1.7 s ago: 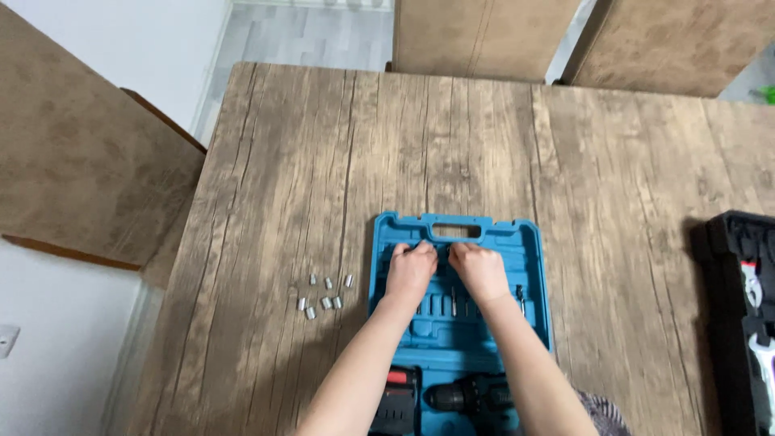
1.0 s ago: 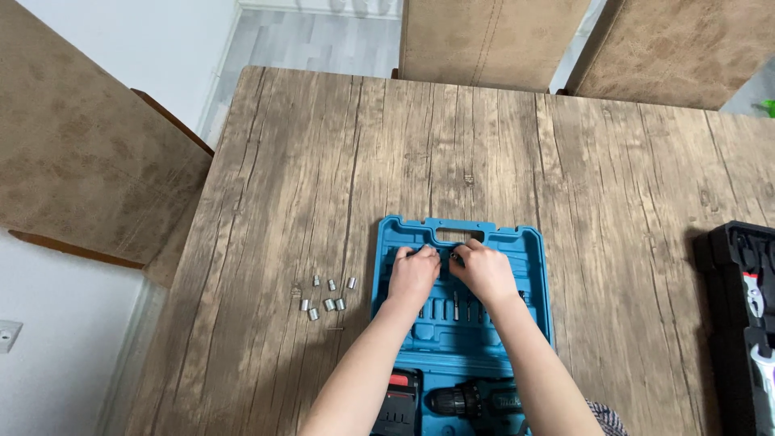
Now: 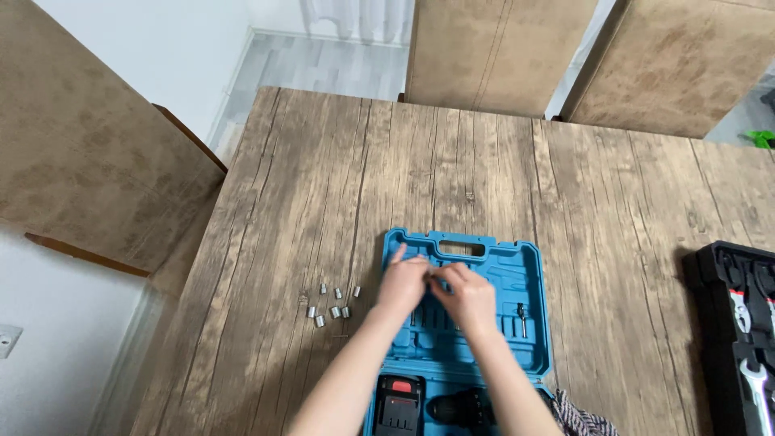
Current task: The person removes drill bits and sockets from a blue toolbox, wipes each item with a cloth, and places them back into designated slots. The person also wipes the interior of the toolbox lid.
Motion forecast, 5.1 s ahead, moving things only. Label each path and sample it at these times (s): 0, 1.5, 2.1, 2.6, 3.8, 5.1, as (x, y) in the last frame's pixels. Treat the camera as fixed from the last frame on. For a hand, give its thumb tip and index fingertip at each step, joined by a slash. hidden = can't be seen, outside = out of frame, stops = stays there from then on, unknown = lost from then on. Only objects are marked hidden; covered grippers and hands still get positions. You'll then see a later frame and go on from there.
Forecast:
striped cloth: (584, 418) (584, 418) (584, 418) (568, 422) outside (438, 259)
left hand: (429, 270)/(430, 274) (341, 304)/(338, 289) (386, 324)/(386, 303) (424, 354)/(430, 338) (505, 404)/(501, 413) (433, 354)/(381, 298)
right hand: (432, 281)/(435, 276) (355, 309)/(354, 294) (454, 329)/(458, 314) (582, 415)/(587, 412) (578, 403)/(577, 369) (418, 263)/(396, 235)

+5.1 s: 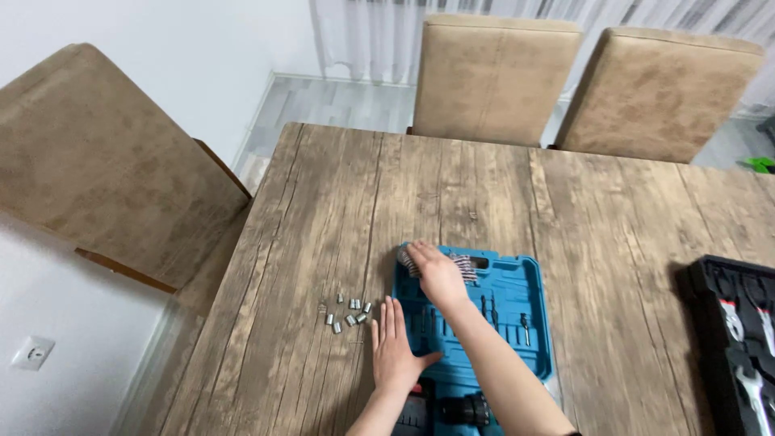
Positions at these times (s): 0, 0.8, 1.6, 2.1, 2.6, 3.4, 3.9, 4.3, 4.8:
striped cloth: (446, 264) (436, 274) (440, 265) (454, 270) (503, 287) (469, 281) (493, 282) (512, 262) (494, 267)
right hand: (428, 270)/(408, 244) (413, 290)/(408, 278) (427, 276)/(398, 256) (439, 292)/(420, 271) (494, 299)/(465, 284) (461, 300)/(434, 284) (500, 300)/(469, 287) (533, 265)/(512, 236) (474, 275)/(477, 244)

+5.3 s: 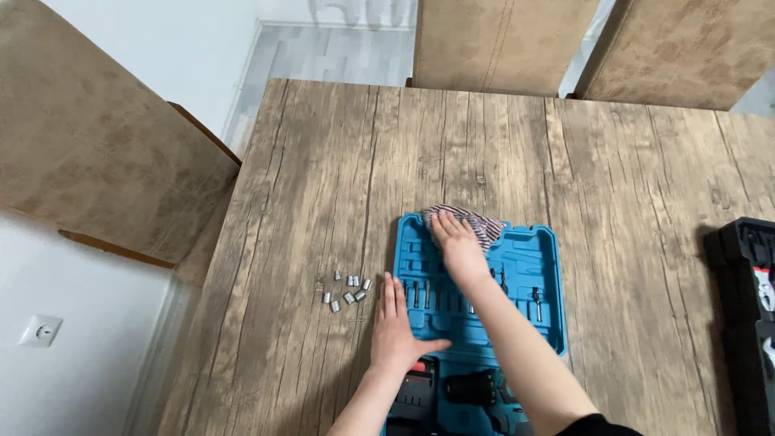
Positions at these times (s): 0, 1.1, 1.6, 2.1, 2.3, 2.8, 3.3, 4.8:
striped cloth: (470, 226) (465, 233) (443, 237) (460, 230) (464, 229) (493, 233) (568, 232) (562, 237)
right hand: (447, 241)/(432, 217) (431, 241)/(433, 210) (418, 267)/(405, 226) (468, 248)/(433, 225) (478, 248)/(447, 224) (519, 249)/(481, 225) (568, 261)/(540, 226) (568, 259)/(546, 223)

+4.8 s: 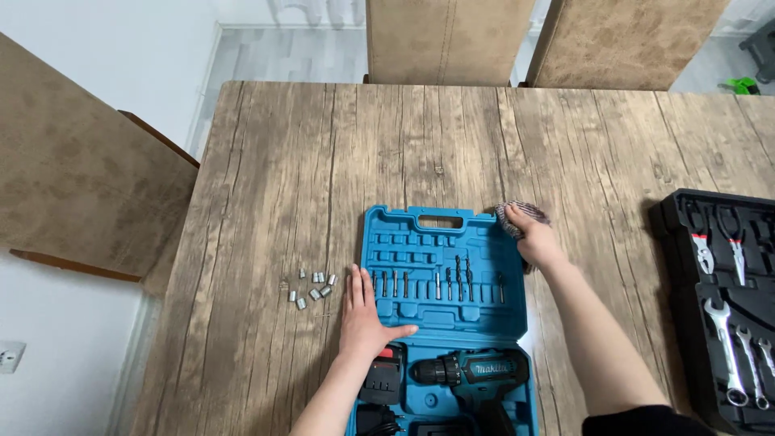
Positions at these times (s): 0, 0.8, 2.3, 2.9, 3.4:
striped cloth: (521, 220) (524, 282) (488, 252) (494, 252) (487, 250)
right hand: (527, 242)/(505, 208) (533, 310)/(506, 283) (474, 258)/(461, 242) (502, 243)/(479, 234) (466, 250)/(450, 249)

